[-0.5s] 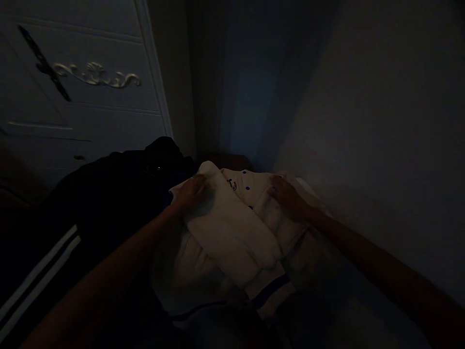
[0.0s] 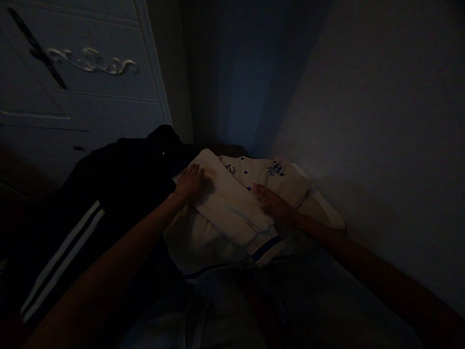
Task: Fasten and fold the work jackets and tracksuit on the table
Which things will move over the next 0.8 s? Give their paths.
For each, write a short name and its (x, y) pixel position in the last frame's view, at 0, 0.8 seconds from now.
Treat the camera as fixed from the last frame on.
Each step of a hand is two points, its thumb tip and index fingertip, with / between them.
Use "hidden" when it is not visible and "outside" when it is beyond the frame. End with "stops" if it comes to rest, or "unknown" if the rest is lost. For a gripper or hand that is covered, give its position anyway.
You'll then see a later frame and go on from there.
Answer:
left hand: (209, 180)/(205, 173) (248, 247)/(262, 241)
right hand: (258, 209)/(249, 194) (280, 230)/(277, 227)

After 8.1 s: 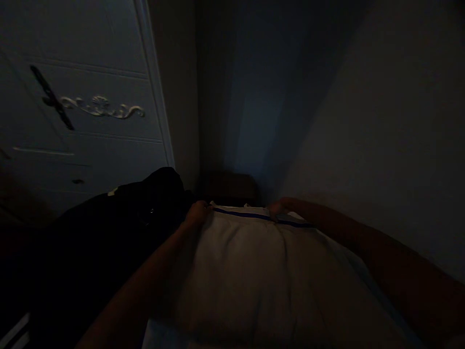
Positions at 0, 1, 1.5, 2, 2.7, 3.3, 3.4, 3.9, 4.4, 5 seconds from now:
cream jacket with blue trim: (254, 276) (246, 288) (248, 292) (239, 277) (239, 274) (253, 293) (258, 296) (253, 300) (254, 286) (310, 308)
left hand: (213, 203)/(210, 208) (189, 239)/(183, 235) (186, 218)/(185, 209) unknown
right hand: (271, 217)/(266, 221) (306, 228)/(305, 223) (327, 255)/(324, 253) (347, 278)/(346, 277) (397, 330)/(396, 337) (401, 345)/(390, 330) (409, 341)/(399, 333) (345, 284)/(336, 268) (256, 229)/(255, 219) (316, 255)/(331, 261)

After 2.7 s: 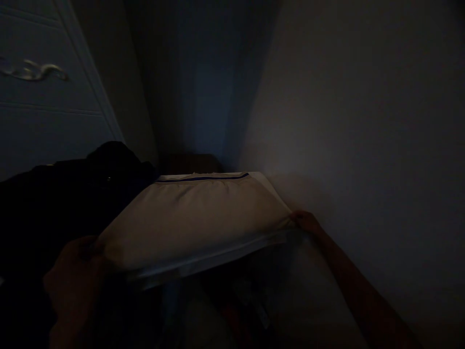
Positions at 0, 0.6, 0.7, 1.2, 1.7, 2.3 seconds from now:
cream jacket with blue trim: (203, 219) (210, 217) (213, 218) (209, 217) (213, 218) (249, 220)
right hand: (290, 214)/(291, 219) (289, 217)/(288, 217) (292, 214)/(292, 216) (263, 195)/(261, 191) (213, 184)/(213, 179) (254, 192)/(264, 195)

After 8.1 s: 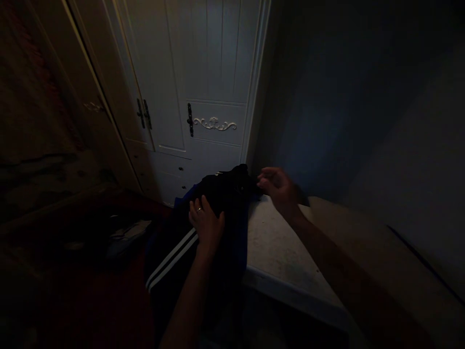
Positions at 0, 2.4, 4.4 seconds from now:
black track jacket with white stripes: (200, 238) hidden (256, 268)

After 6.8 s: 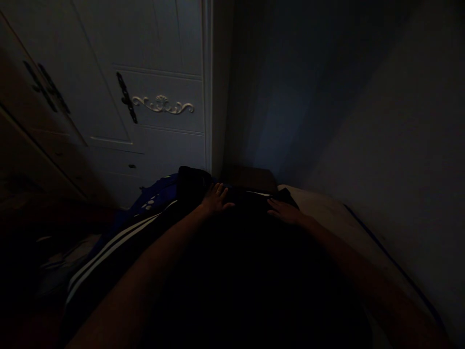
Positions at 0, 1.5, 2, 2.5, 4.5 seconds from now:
black track jacket with white stripes: (236, 267) (228, 285) (232, 287) (228, 306) (229, 336)
left hand: (234, 202)/(229, 190) outside outside outside outside
right hand: (267, 212)/(267, 200) outside outside outside outside

